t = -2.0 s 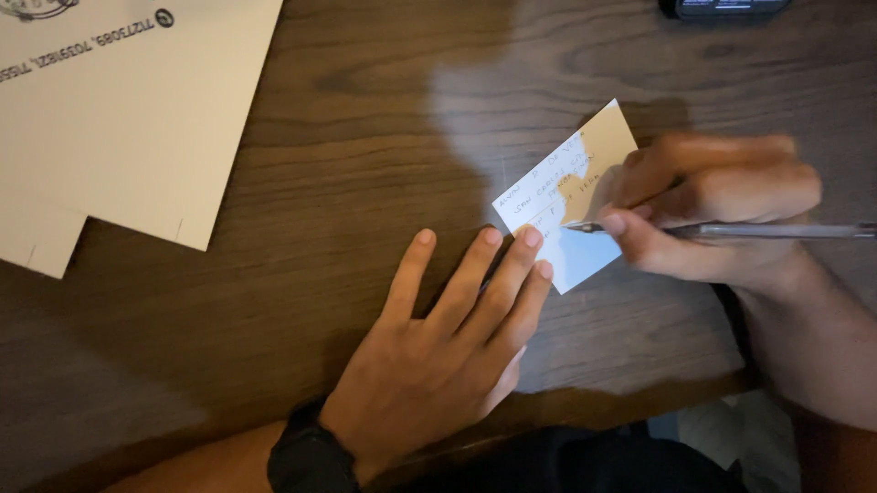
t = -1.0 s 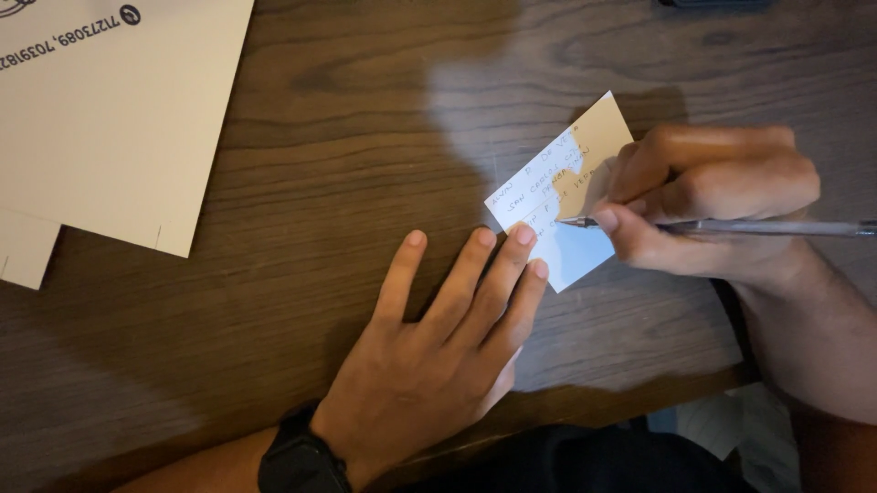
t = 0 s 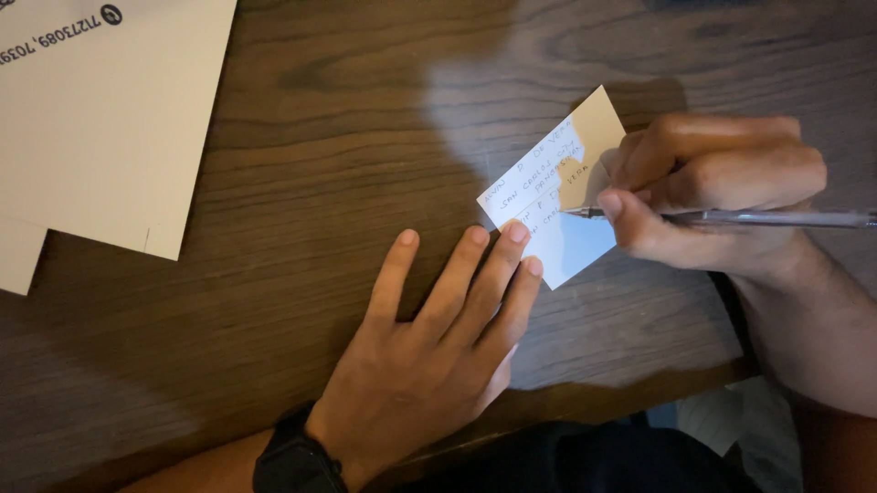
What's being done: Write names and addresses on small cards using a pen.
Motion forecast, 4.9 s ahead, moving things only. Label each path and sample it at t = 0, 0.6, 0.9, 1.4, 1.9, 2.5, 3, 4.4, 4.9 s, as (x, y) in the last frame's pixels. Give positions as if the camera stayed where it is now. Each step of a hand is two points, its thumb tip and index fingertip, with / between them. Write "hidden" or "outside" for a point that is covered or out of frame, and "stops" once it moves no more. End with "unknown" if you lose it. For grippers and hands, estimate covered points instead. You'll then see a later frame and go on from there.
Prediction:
clear ballpoint pen: (729, 216) (729, 212) (753, 207) (756, 191) (763, 187) (735, 242) (722, 243) (725, 239) (729, 234)
right hand: (594, 196)/(666, 220) (605, 184)/(680, 218) (620, 177)/(691, 214) (623, 161)/(707, 199) (632, 156)/(707, 198) (590, 223)/(652, 246) (582, 232)/(653, 250) (595, 215)/(672, 242) (603, 208)/(676, 239)

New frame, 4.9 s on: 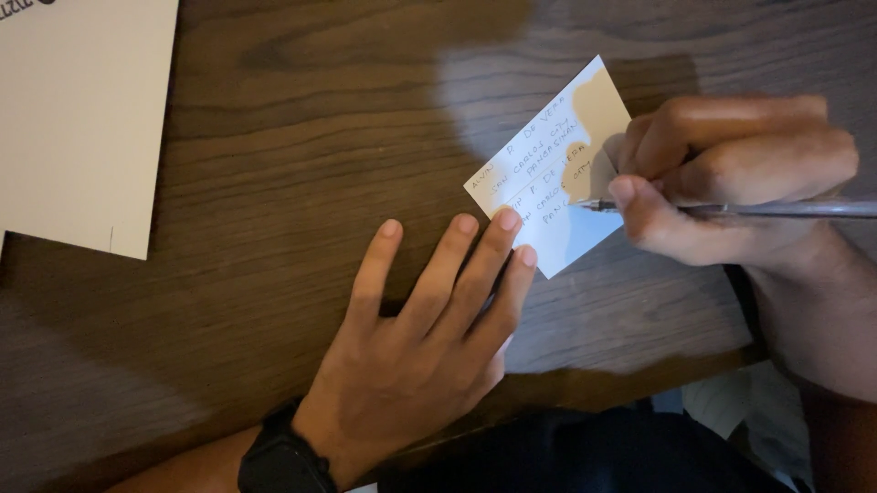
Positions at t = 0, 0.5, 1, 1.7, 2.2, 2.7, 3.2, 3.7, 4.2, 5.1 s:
clear ballpoint pen: (743, 208) (743, 202) (756, 193) (761, 194) (767, 189) (770, 189) (760, 168) (746, 248) (672, 288) (792, 328)
small white card: (569, 197) (569, 197) (569, 197) (569, 197) (569, 197) (569, 197) (569, 197) (569, 197) (602, 230) (601, 230)
left hand: (501, 314)/(524, 255) (500, 316)/(523, 257) (499, 317)/(523, 257) (501, 312)/(525, 259) (505, 311)/(526, 256) (504, 314)/(529, 257) (503, 318)/(532, 272) (497, 360)/(536, 307) (488, 361)/(524, 312) (504, 366)/(535, 298)
right hand: (603, 183)/(683, 215) (604, 181)/(674, 212) (613, 171)/(683, 206) (625, 166)/(710, 202) (631, 157)/(713, 197) (640, 155)/(734, 193) (639, 177)/(714, 152) (652, 246)/(622, 230) (584, 289)/(591, 268) (709, 308)/(682, 290)

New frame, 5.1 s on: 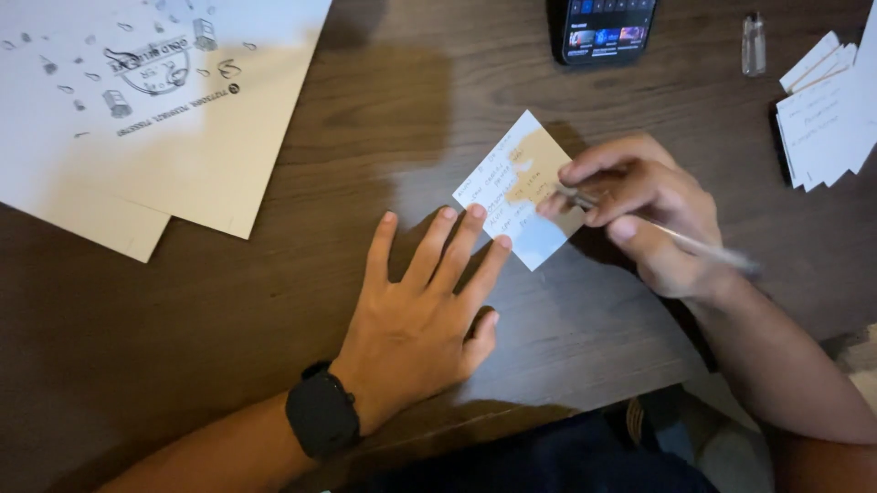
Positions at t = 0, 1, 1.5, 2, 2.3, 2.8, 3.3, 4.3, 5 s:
clear ballpoint pen: (655, 233) (633, 232) (641, 230) (644, 233) (643, 232) (648, 229) (654, 231) (662, 221) (663, 221)
right hand: (605, 226)/(593, 224) (542, 232)/(599, 244) (552, 225)/(602, 244) (555, 224)/(604, 245) (555, 221)/(612, 243) (557, 220)/(609, 242) (563, 215)/(611, 239) (567, 207)/(621, 229) (573, 208)/(626, 231)

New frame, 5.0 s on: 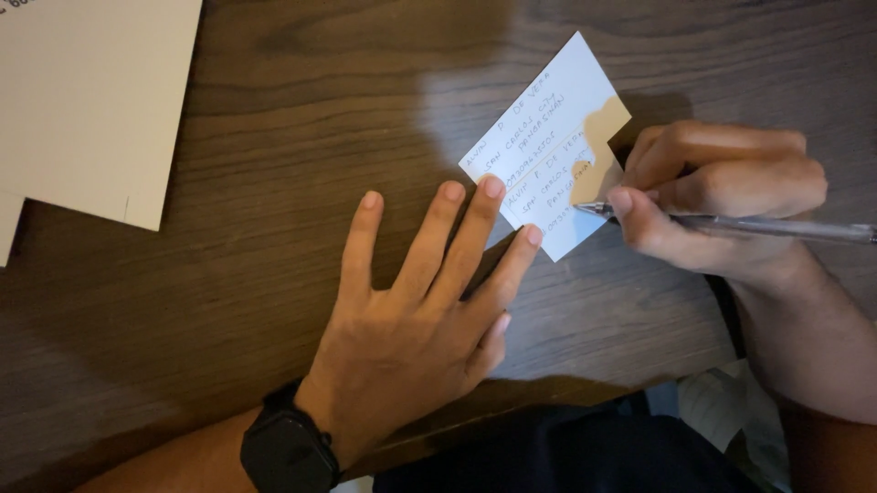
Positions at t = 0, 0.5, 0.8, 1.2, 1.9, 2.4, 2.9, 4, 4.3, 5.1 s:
clear ballpoint pen: (733, 223) (735, 215) (740, 215) (740, 212) (741, 211) (745, 209) (742, 206) (722, 196) (615, 270) (735, 457)
small white card: (574, 182) (574, 182) (574, 182) (574, 182) (574, 182) (574, 182) (574, 182) (574, 182) (554, 230) (662, 395)
left hand: (504, 307)/(532, 230) (502, 308)/(532, 231) (504, 310)/(531, 233) (503, 309)/(531, 233) (502, 312)/(527, 234) (504, 309)/(529, 235) (503, 310)/(528, 236) (490, 321)/(519, 246) (473, 342)/(511, 269) (485, 360)/(503, 273)
right hand: (608, 194)/(675, 229) (608, 185)/(680, 222) (611, 189)/(675, 225) (612, 183)/(679, 219) (616, 189)/(681, 220) (619, 182)/(688, 217) (627, 173)/(698, 213) (668, 201)/(639, 173) (541, 288)/(552, 256) (692, 422)/(678, 414)

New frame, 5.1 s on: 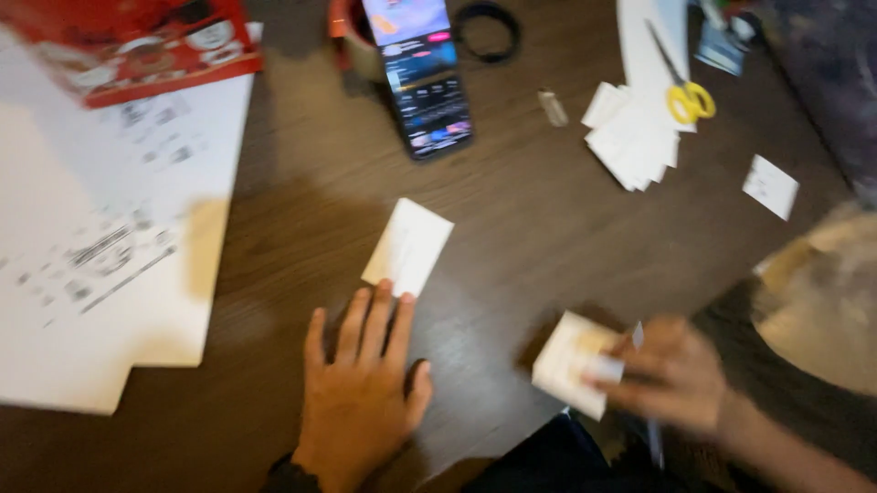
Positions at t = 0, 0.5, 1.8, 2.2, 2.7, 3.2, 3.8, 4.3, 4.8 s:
clear ballpoint pen: (647, 390) (661, 196) (628, 395) (420, 241) (395, 221) (398, 225) (427, 225) (425, 213) (410, 213)
small white card: (575, 363) (630, 137) (611, 135) stops
small white card: hidden hidden (538, 346) (412, 251) (403, 247) (404, 255) (410, 244) stops
left hand: (424, 365)/(408, 296) (426, 358)/(409, 290) (408, 362)/(393, 300) (395, 354)/(375, 288) (393, 338)/(368, 266) (393, 341)/(375, 272) (398, 344)/(380, 275) (400, 343)/(378, 274) (404, 339)/(379, 268)
right hand: (610, 378)/(593, 373) (645, 176)/(635, 159) (557, 382)/(530, 372) (387, 255)/(350, 243) (366, 258)/(367, 242) (371, 265)/(368, 248) (380, 238)/(390, 231) (373, 244)/(393, 229) (356, 246)/(391, 238)

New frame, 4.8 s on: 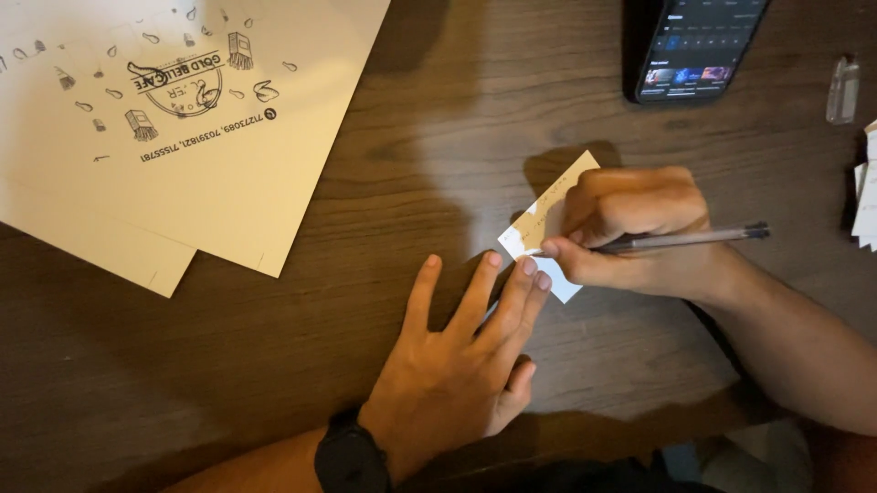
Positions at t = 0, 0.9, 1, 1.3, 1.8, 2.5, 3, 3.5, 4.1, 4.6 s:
clear ballpoint pen: (647, 242) (639, 254) (640, 253) (643, 253) (653, 247) (656, 247) (657, 245) (667, 228) (674, 224) (688, 202)
right hand: (539, 249)/(593, 258) (534, 250)/(587, 265) (535, 249)/(589, 262) (538, 250)/(589, 262) (543, 239)/(602, 256) (544, 234)/(602, 257) (549, 226)/(599, 249) (551, 219)/(601, 237) (556, 215)/(610, 235) (571, 211)/(620, 220)

